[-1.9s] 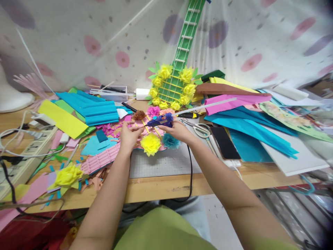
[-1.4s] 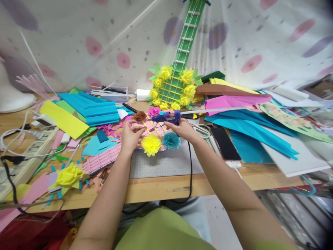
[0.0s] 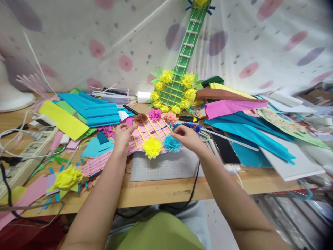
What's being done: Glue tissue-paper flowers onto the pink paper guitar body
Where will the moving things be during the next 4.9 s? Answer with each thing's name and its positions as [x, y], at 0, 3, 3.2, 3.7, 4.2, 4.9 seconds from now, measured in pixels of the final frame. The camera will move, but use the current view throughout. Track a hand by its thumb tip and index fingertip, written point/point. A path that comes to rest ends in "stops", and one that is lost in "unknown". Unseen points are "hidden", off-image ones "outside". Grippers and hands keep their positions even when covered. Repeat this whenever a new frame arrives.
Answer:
left hand: [137, 125]/[127, 125] [139, 123]/[139, 116] [138, 125]/[139, 117] [139, 125]/[141, 116] [141, 126]/[142, 115] [137, 122]/[141, 111]
right hand: [170, 134]/[174, 135] [141, 126]/[151, 116] [142, 126]/[151, 115] unknown

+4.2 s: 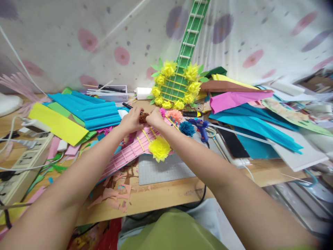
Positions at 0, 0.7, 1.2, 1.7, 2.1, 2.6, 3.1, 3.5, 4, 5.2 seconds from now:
blue hot glue gun: [200, 126] [200, 126] [200, 126] [200, 126] [200, 126] [200, 126] [200, 126] [200, 126] [200, 126] [209, 116]
left hand: [144, 125]/[144, 113] [140, 121]/[144, 109] [145, 125]/[147, 111] [145, 122]/[149, 110] [143, 118]/[141, 104] [137, 121]/[135, 112] [137, 122]/[133, 112] [158, 133]/[157, 130] [155, 130]/[152, 126] [153, 128]/[147, 123]
right hand: [145, 121]/[152, 111] [146, 118]/[153, 109] [168, 123]/[169, 115] [176, 126]/[176, 118] [179, 129]/[181, 121] [183, 129]/[183, 124] [188, 128]/[187, 124] [196, 130]/[195, 124] [206, 137]/[206, 137] [202, 120]/[202, 121]

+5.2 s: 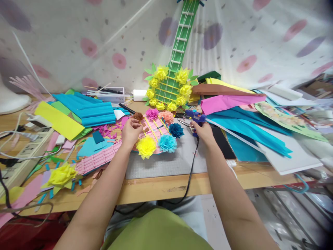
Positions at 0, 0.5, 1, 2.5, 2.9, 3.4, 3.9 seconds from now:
blue hot glue gun: [197, 117] [167, 119] [160, 121] [191, 119] [188, 124] stops
left hand: [143, 127]/[138, 122] [142, 128]/[135, 124] [141, 129]/[134, 125] [138, 125]/[130, 122] [133, 124]/[126, 123] stops
right hand: [191, 121]/[191, 123] [163, 126]/[168, 130] [156, 127]/[158, 128] [186, 122]/[190, 121] [183, 128]/[188, 128] [154, 127]/[158, 126] [132, 123]/[138, 117]

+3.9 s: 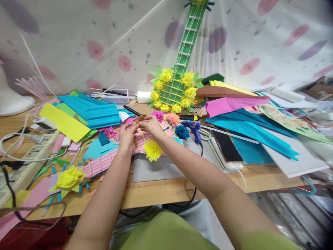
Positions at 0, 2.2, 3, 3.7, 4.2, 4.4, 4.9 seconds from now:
left hand: [140, 124]/[132, 124] [141, 124]/[143, 111] [142, 124]/[144, 111] [135, 107]/[135, 108] [154, 132]/[149, 130] [154, 133]/[150, 129] [153, 129]/[151, 131]

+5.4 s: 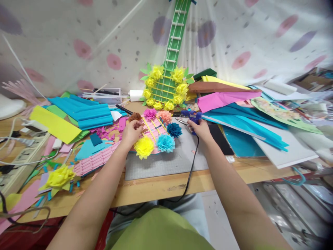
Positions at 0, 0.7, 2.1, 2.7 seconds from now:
blue hot glue gun: [194, 117] [161, 120] [165, 115] [187, 121]
small brown paper petal: [142, 126] [139, 127] [139, 126] [132, 122]
left hand: [143, 127]/[142, 127] [141, 126]/[139, 127] [141, 126]/[140, 127] [134, 121]/[133, 121]
right hand: [187, 120]/[189, 121] [156, 126]/[160, 129] [158, 121]/[161, 121] [181, 123]/[185, 124]

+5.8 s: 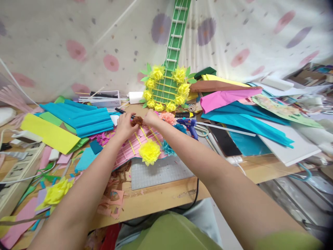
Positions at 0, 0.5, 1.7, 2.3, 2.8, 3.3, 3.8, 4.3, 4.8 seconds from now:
blue hot glue gun: [190, 125] [190, 125] [190, 125] [190, 125] [190, 123] [197, 118] [196, 119] [195, 125] [189, 124]
left hand: [137, 125]/[136, 115] [142, 124]/[140, 112] [138, 124]/[138, 125] [150, 135]/[148, 137] [148, 135]/[146, 136] [150, 135]/[148, 136] [149, 132]/[143, 129] [151, 133]/[143, 130] [151, 135]/[142, 129]

